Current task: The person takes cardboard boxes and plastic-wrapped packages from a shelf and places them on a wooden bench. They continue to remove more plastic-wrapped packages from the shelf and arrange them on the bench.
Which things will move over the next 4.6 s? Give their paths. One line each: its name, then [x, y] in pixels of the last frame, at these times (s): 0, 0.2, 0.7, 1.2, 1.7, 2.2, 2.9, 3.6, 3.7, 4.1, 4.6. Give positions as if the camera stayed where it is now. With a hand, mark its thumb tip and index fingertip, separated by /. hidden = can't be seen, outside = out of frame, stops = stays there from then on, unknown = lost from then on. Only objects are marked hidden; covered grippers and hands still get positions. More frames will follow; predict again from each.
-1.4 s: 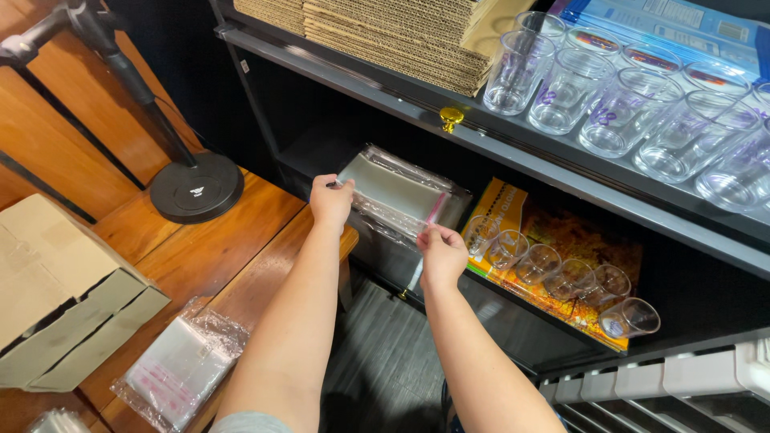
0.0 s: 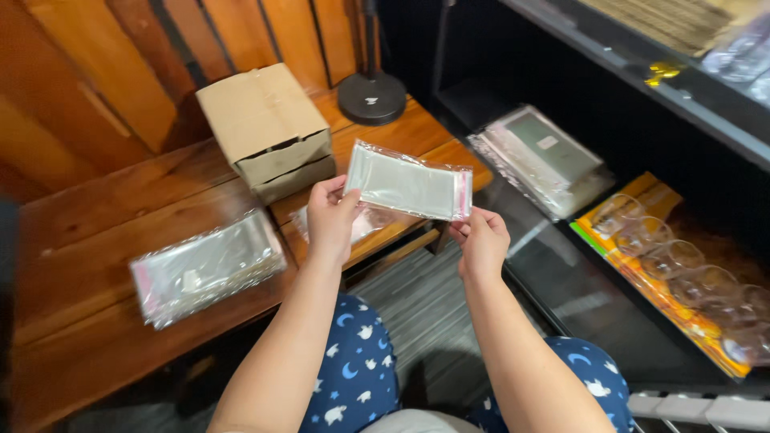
clear plastic bag pack with pink strip: [408, 184] [347, 197] [226, 240] [219, 260] [216, 264] [215, 262] stops
left hand: [359, 191]/[345, 178] [291, 216]/[274, 204] [160, 284]/[141, 280] [162, 309]/[145, 304] [154, 309]/[137, 306] [166, 306]/[129, 304] [334, 181]/[326, 173] [486, 145]/[481, 137] [494, 145]/[488, 130] [506, 146]/[490, 123] [506, 147]/[490, 132]
right hand: [466, 218]/[468, 212] [410, 222]/[411, 213] [292, 237]/[291, 224] [274, 251]/[279, 240] [275, 263]/[275, 246] [281, 273]/[275, 248] [444, 203]/[445, 195] [562, 198]/[568, 190] [563, 198]/[570, 190] [557, 198]/[569, 190] [567, 193]/[568, 193]

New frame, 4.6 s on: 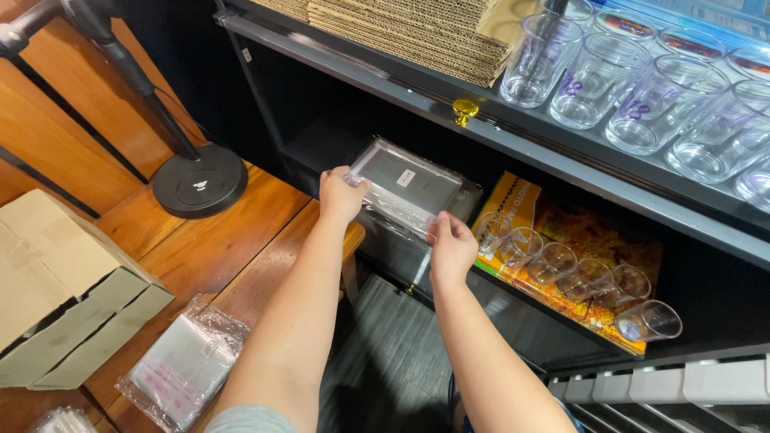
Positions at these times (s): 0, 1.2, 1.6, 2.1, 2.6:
clear plastic bag pack with white label: [405, 180] [363, 223] [316, 255] [196, 338] outside
left hand: [370, 185]/[350, 172] [307, 231]/[296, 224] [261, 275]/[247, 272] [148, 380]/[128, 378] outside
right hand: [442, 216]/[444, 214] [413, 251]/[417, 246] [382, 271]/[385, 264] [297, 323]/[301, 311] [119, 410]/[128, 389]

